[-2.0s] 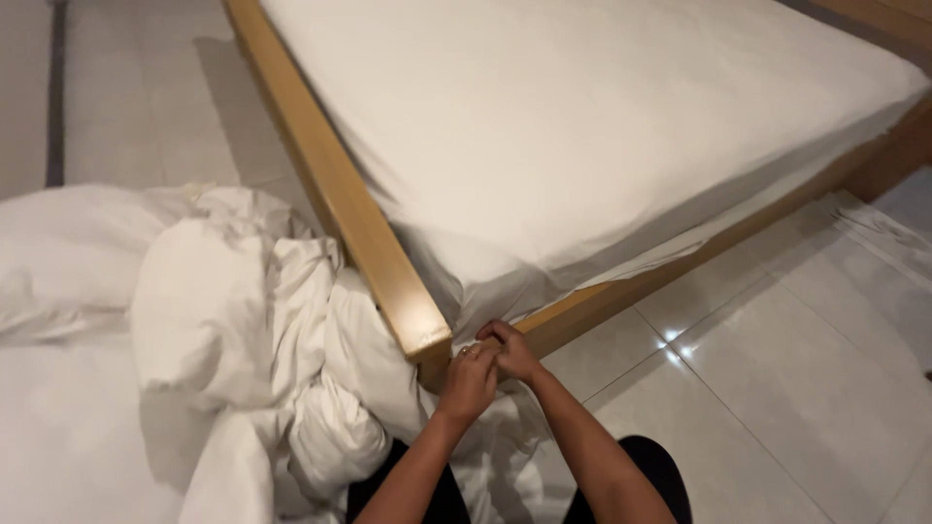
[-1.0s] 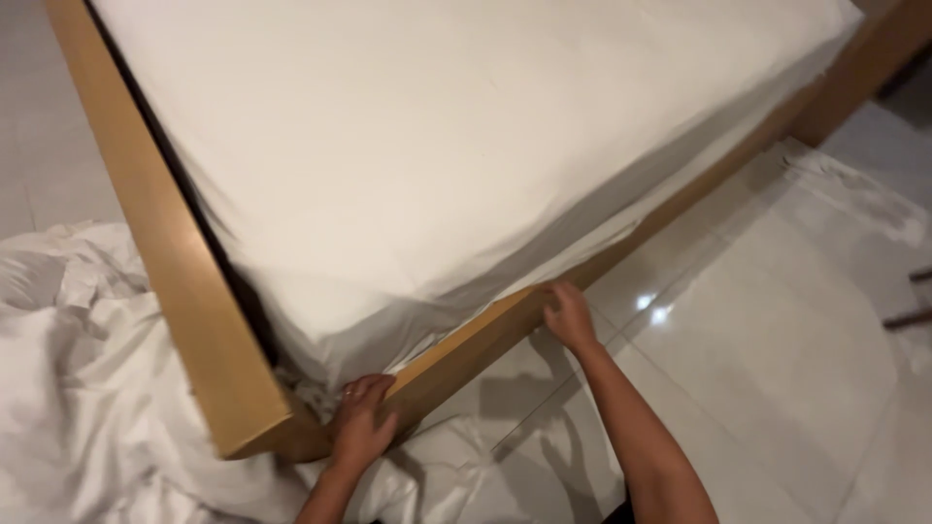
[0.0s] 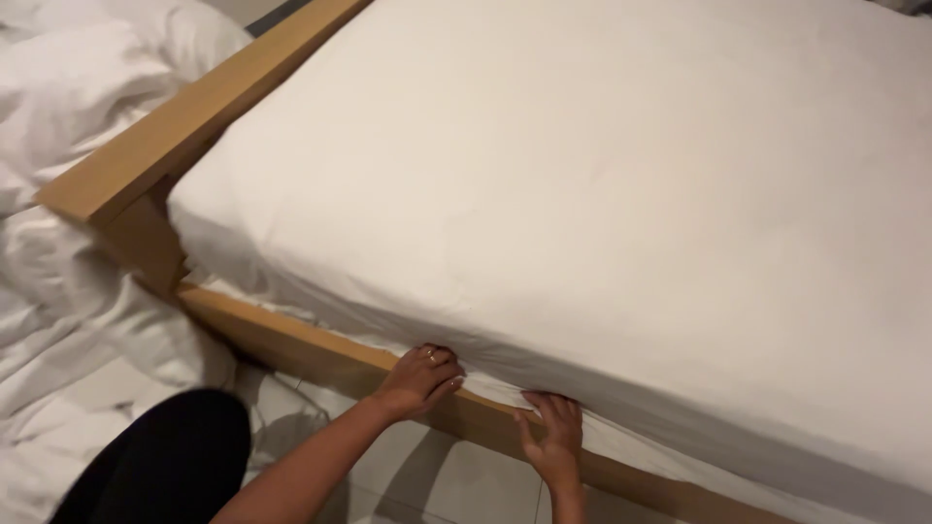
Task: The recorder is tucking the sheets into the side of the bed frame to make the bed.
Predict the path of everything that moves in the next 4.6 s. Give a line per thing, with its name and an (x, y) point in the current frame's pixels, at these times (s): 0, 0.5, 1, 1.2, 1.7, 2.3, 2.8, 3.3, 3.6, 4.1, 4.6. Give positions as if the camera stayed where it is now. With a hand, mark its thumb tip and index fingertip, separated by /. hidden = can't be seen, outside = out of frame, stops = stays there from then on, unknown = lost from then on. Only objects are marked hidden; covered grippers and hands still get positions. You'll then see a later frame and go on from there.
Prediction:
white bed sheet: (582, 204) (572, 206) (556, 214) (552, 220) (569, 213) (573, 205) (583, 204) (575, 204) (565, 201) (560, 199) (520, 173)
left hand: (457, 384)/(458, 375) (458, 377)/(456, 378) (453, 381)/(457, 367) (458, 379)/(454, 368) (430, 407)/(450, 374) (429, 395)/(447, 360) (420, 401)/(436, 356) (372, 378)/(382, 354) (391, 377)/(392, 350) (410, 392)/(421, 360) (427, 429)/(450, 384)
right hand: (517, 413)/(527, 398) (519, 402)/(520, 399) (489, 409)/(498, 402) (480, 395)/(492, 380) (490, 387)/(502, 381) (462, 400)/(489, 372) (436, 390)/(446, 371) (428, 395)/(450, 381) (406, 380)/(425, 363) (412, 384)/(424, 358) (502, 431)/(518, 401)

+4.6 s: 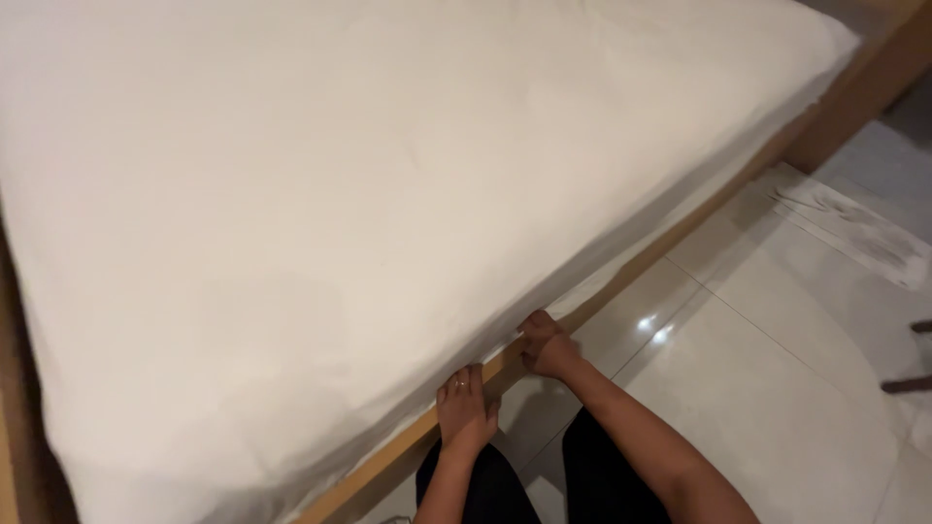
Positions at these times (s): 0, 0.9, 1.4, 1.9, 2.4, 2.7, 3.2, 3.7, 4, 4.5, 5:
white bed sheet: (357, 189) (402, 142) (478, 152) (477, 153) (465, 155) (476, 168) (516, 152) (545, 135) (542, 135) (550, 131) (571, 143)
left hand: (498, 401)/(478, 362) (482, 397)/(464, 355) (487, 379)/(463, 357) (527, 362)/(509, 349) (531, 331)/(510, 316) (553, 322)/(536, 310) (585, 319)/(563, 303) (600, 277)/(593, 273) (593, 278)/(587, 273) (584, 275)/(579, 269) (624, 247)/(616, 252)
right hand: (527, 349)/(516, 322) (576, 311)/(564, 287) (575, 311)/(556, 285) (544, 336)/(529, 308) (550, 320)/(540, 299) (581, 306)/(576, 292) (587, 313)/(560, 282) (682, 198)/(687, 203) (679, 199)/(677, 217) (700, 179)/(698, 191) (672, 223)/(674, 209)

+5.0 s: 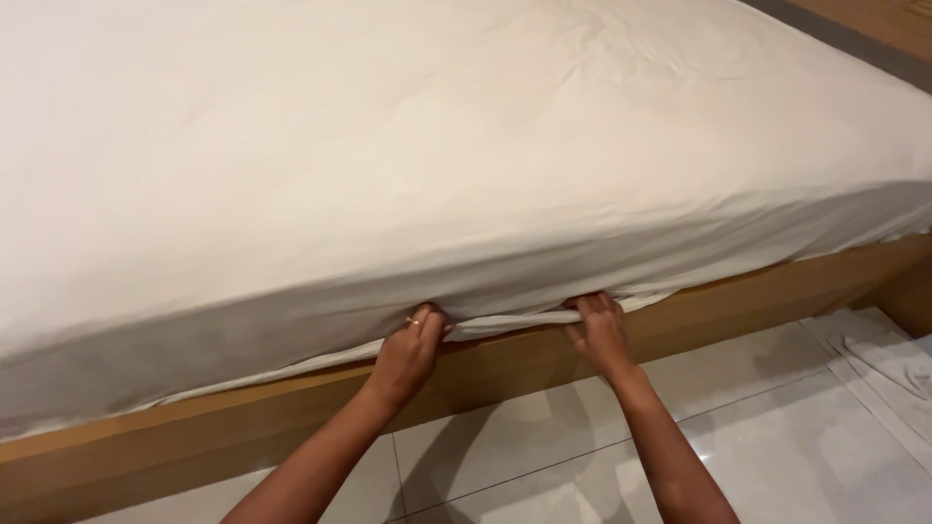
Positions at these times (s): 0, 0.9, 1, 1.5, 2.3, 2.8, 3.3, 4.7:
white bed sheet: (422, 175) (386, 173) (383, 177) (396, 178) (388, 197) (369, 209) (315, 223) (214, 238)
left hand: (448, 325)/(436, 328) (453, 358)/(460, 334) (463, 361)/(460, 332) (445, 353)/(476, 341) (473, 383)/(465, 344) (476, 384)/(463, 344) (364, 412)/(359, 383) (248, 472)/(196, 465)
right hand: (561, 322)/(567, 305) (575, 327)/(550, 302) (572, 320)/(556, 302) (564, 319)/(559, 302) (507, 358)/(504, 323) (489, 362)/(490, 335) (474, 378)/(473, 346) (316, 487)/(299, 433)

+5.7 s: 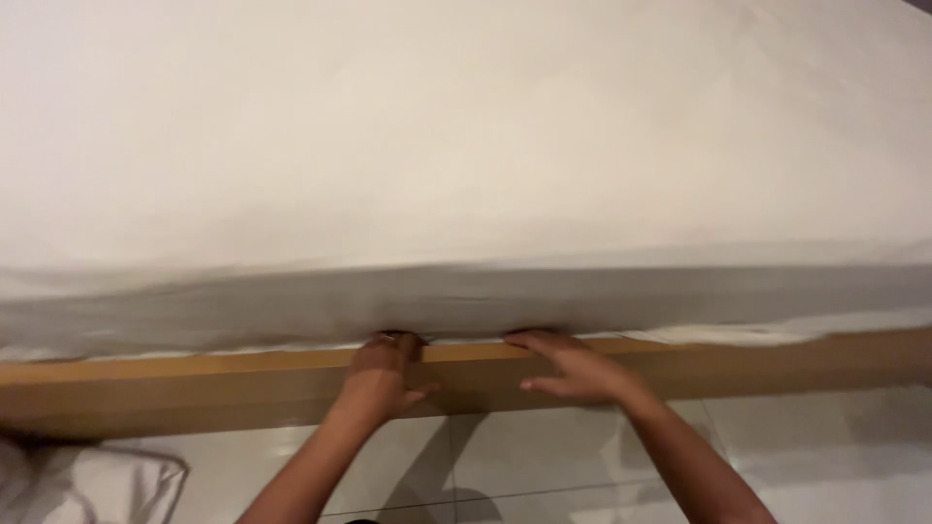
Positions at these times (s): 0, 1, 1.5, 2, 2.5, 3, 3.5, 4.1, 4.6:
white bed sheet: (466, 167) (565, 158) (563, 165) (535, 158) (525, 158) (544, 159) (531, 159) (568, 157) (618, 169)
left hand: (438, 388)/(419, 344) (611, 373)/(635, 331) (629, 373)/(654, 327) (597, 351)/(617, 330) (589, 356)/(603, 321) (588, 359)/(601, 322) (589, 363)/(596, 323) (595, 349)/(609, 323) (680, 369)/(697, 332)
right hand: (522, 387)/(505, 333) (705, 361)/(713, 332) (673, 355)/(697, 322) (632, 353)/(640, 318) (609, 348)/(618, 320) (650, 342)/(651, 315) (673, 346)/(693, 314) (751, 338)/(763, 313) (786, 337)/(802, 311)

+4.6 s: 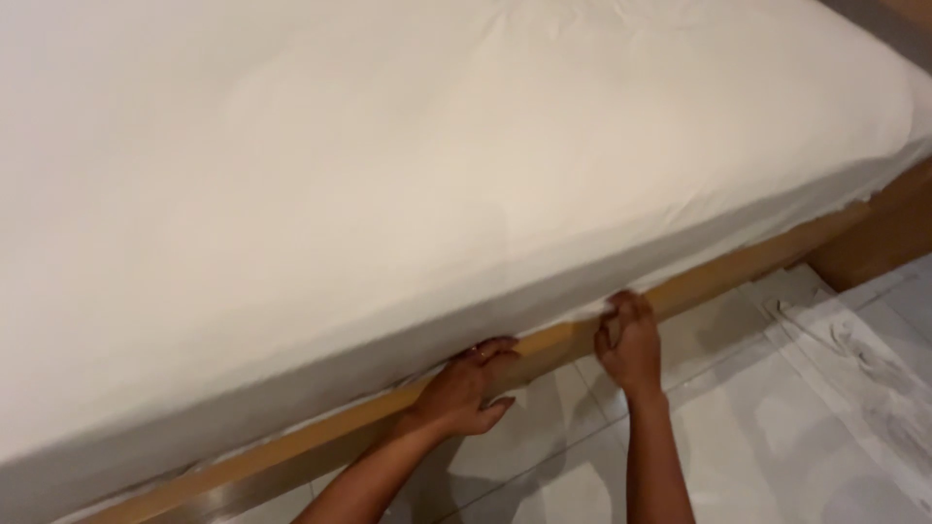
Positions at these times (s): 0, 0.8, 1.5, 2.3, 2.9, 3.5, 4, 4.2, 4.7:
white bed sheet: (400, 182) (428, 164) (422, 175) (437, 179) (442, 174) (431, 175) (427, 187) (405, 182) (379, 184)
left hand: (507, 402)/(517, 355) (524, 391)/(529, 359) (515, 395)/(533, 360) (517, 382)/(537, 353) (515, 382)/(535, 354) (516, 384)/(536, 353) (513, 389)/(537, 351) (483, 387)/(512, 347) (469, 405)/(469, 359)
right hand: (606, 324)/(614, 296) (599, 340)/(594, 312) (574, 349)/(580, 312) (598, 337)/(609, 305) (629, 320)/(632, 296) (642, 325)/(651, 292) (616, 328)/(622, 301) (613, 330)/(618, 296) (521, 375)/(515, 340)

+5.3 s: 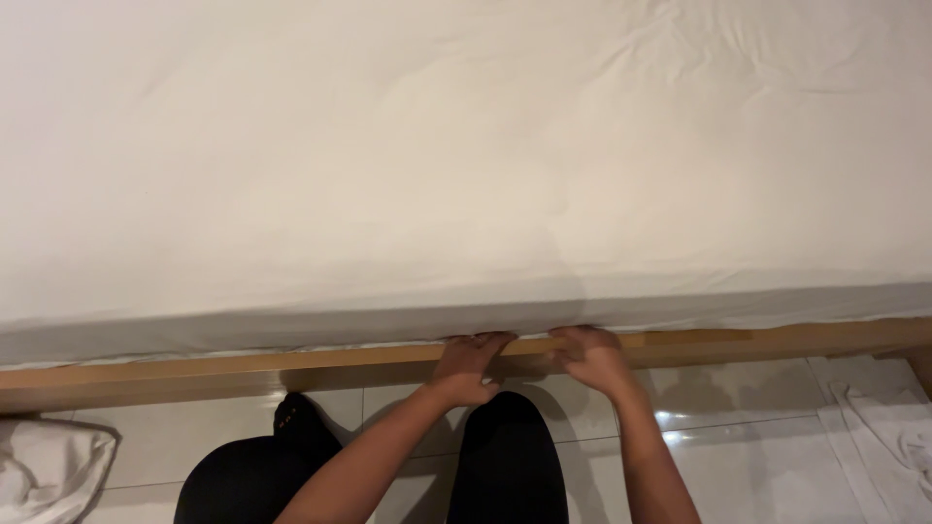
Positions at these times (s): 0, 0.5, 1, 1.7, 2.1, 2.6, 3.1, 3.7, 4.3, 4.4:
white bed sheet: (466, 167) (411, 174) (406, 162) (447, 151) (456, 155) (550, 172) (672, 208) (688, 221) (634, 167) (620, 174)
left hand: (495, 386)/(512, 337) (486, 394)/(513, 343) (482, 373)/(512, 338) (500, 399)/(510, 359) (518, 408)/(529, 361) (556, 391)/(554, 363) (560, 363)/(542, 362) (692, 393)/(682, 365) (675, 375)/(669, 355) (690, 392)/(668, 356)
right hand: (551, 357)/(555, 334) (549, 366)/(556, 341) (552, 354)/(553, 333) (571, 371)/(580, 350) (580, 385)/(590, 373) (654, 390)/(650, 359) (718, 384)/(693, 354) (753, 388)/(741, 358) (733, 396)/(732, 368) (731, 392)/(729, 365)

